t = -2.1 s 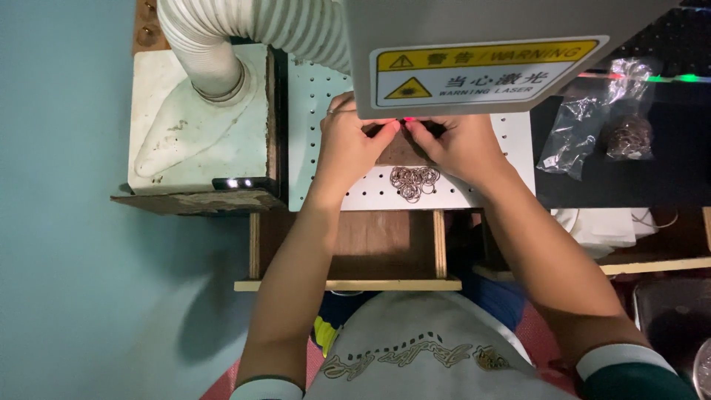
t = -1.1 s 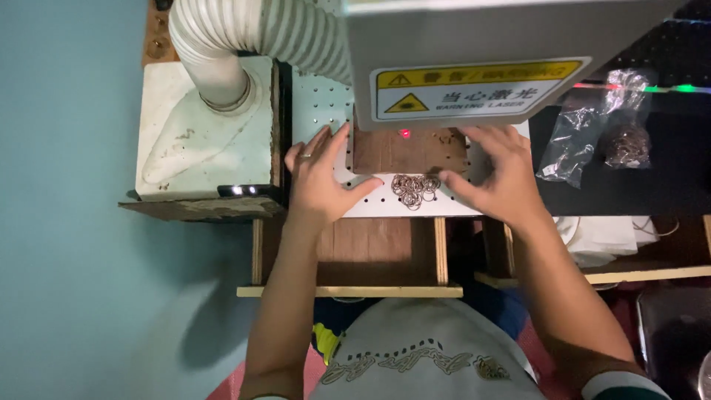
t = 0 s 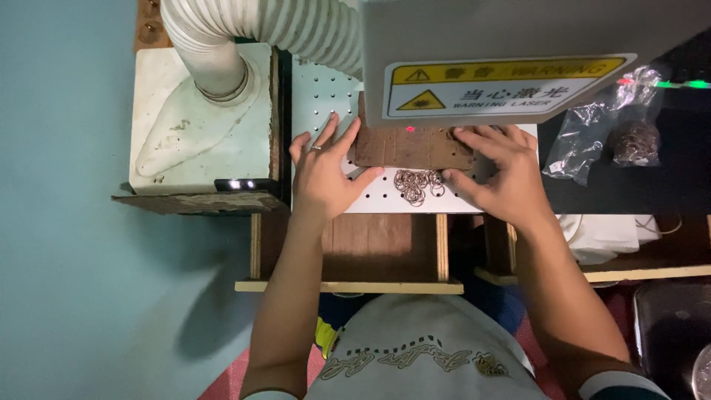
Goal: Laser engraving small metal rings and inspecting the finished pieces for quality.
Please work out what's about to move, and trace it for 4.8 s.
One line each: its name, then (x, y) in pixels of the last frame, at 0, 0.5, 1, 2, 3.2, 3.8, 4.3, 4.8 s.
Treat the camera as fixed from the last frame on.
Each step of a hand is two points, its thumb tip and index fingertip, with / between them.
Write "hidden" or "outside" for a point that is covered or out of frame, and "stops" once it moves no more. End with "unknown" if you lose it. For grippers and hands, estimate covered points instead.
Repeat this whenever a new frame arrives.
small metal ring: hidden hidden hidden hidden (436, 181) (432, 203) (428, 181) (412, 126)
left hand: (377, 173)/(356, 120) (378, 174)/(354, 120) (380, 174)/(352, 121) (381, 173)/(355, 115) (378, 176)/(356, 122) (441, 213)/(442, 197) (423, 185)/(422, 182) (404, 136)/(401, 121)
right hand: (448, 177)/(458, 136) (451, 177)/(459, 136) (450, 175)/(461, 133) (449, 131)/(458, 125) (446, 186)/(444, 182) (435, 192)/(425, 196) (431, 181)/(433, 183) (424, 129)/(428, 124)

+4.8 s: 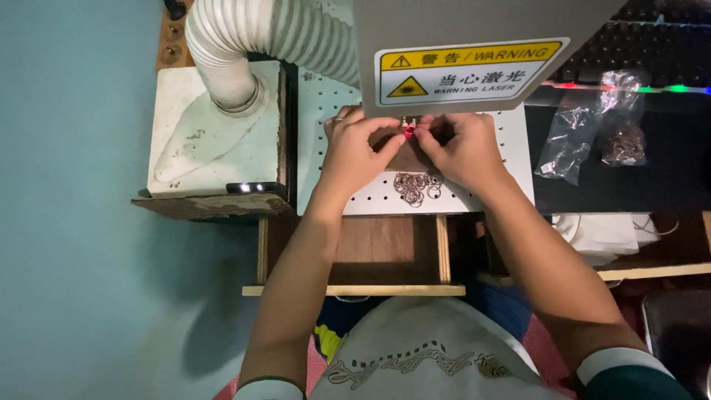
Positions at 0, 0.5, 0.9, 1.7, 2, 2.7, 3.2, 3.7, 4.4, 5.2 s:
left hand: (402, 139)/(398, 126) (395, 132)/(396, 127) (398, 130)/(399, 126) (396, 131)/(396, 125) (380, 175)/(352, 122) stops
right hand: (420, 133)/(423, 129) (417, 126)/(416, 125) (415, 127)/(416, 128) (415, 128)/(418, 120) (446, 167)/(464, 112) (451, 177)/(463, 143) (452, 179)/(460, 140) (452, 178)/(463, 143) (452, 179)/(465, 142) (458, 167)/(471, 130)

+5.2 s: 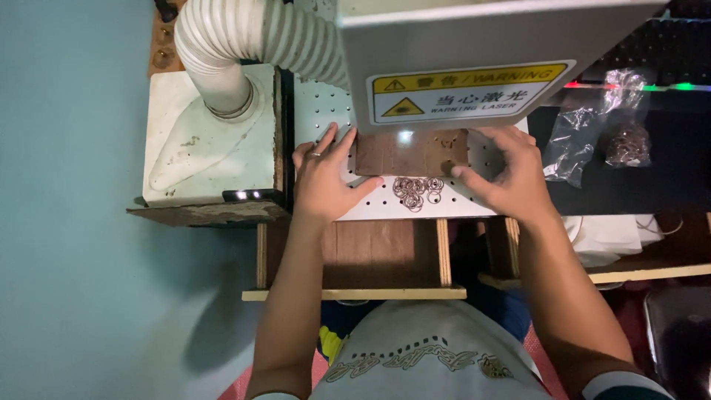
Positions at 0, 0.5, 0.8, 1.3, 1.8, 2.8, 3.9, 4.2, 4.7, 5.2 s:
small metal ring: (405, 136) (405, 136) (405, 131) (422, 128) stops
small metal ring: hidden hidden hidden (432, 199) (437, 200) (422, 185) (406, 136) stops
left hand: (378, 186)/(351, 130) (378, 189)/(351, 130) (378, 188)/(349, 131) (376, 187)/(350, 130) (377, 180)/(350, 129) (413, 186)/(410, 186) (398, 138)/(400, 134) (399, 139)/(401, 135) (381, 186)/(349, 122) (382, 185)/(354, 128)
right hand: (458, 172)/(471, 134) (435, 125)/(432, 105) (412, 135)/(412, 129) (441, 189)/(439, 183) (444, 197)/(441, 198) (426, 181)/(428, 188) (416, 138)/(415, 133) (414, 138)/(411, 132) (452, 174)/(463, 133) (448, 175)/(457, 137)

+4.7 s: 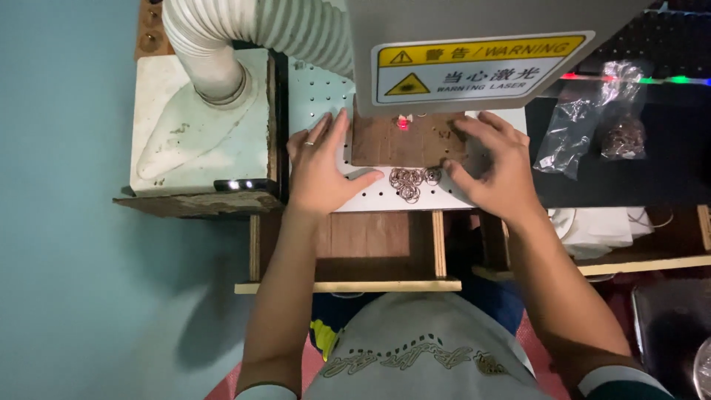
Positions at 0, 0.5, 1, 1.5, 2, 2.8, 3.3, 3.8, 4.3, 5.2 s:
small metal ring: (403, 122) (403, 122) (403, 122) (403, 122) (403, 122) (403, 122) (401, 121) (427, 205) (457, 266) (463, 283)
left hand: (377, 176)/(344, 110) (377, 175)/(349, 117) (377, 176)/(348, 120) (377, 174)/(349, 117) (378, 176)/(345, 117) (380, 180)/(345, 117) (370, 163)/(340, 118) (420, 214)/(420, 201) (446, 265)/(448, 258) (450, 291)/(454, 285)
right hand: (449, 164)/(460, 123) (444, 166)/(454, 126) (445, 165)/(455, 126) (446, 166)/(454, 126) (449, 165)/(459, 124) (450, 150)/(461, 117) (412, 128)/(408, 117) (423, 198)/(423, 191) (465, 271)/(498, 248) (465, 299)/(472, 269)

